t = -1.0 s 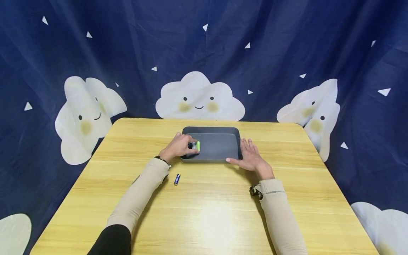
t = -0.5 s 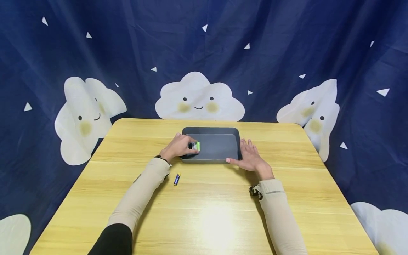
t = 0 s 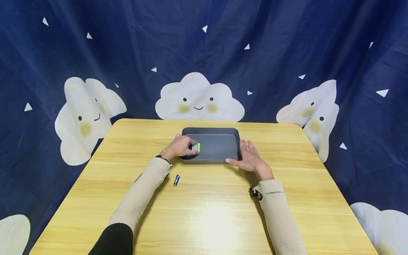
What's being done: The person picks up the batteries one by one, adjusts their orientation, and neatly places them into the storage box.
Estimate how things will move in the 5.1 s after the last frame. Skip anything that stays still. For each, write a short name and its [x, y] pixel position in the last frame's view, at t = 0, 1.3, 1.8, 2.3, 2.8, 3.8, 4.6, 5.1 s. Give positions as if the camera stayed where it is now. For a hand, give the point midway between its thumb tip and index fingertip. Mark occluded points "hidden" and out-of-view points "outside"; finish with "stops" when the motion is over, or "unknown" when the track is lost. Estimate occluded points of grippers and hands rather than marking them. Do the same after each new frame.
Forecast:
blue battery: [177, 180] [177, 180] [177, 180] [179, 178] [176, 176] [178, 175] [189, 152] [193, 145]
left hand: [197, 149] [180, 155] [177, 173] [176, 182] [175, 178] [177, 180] [188, 155] [193, 148]

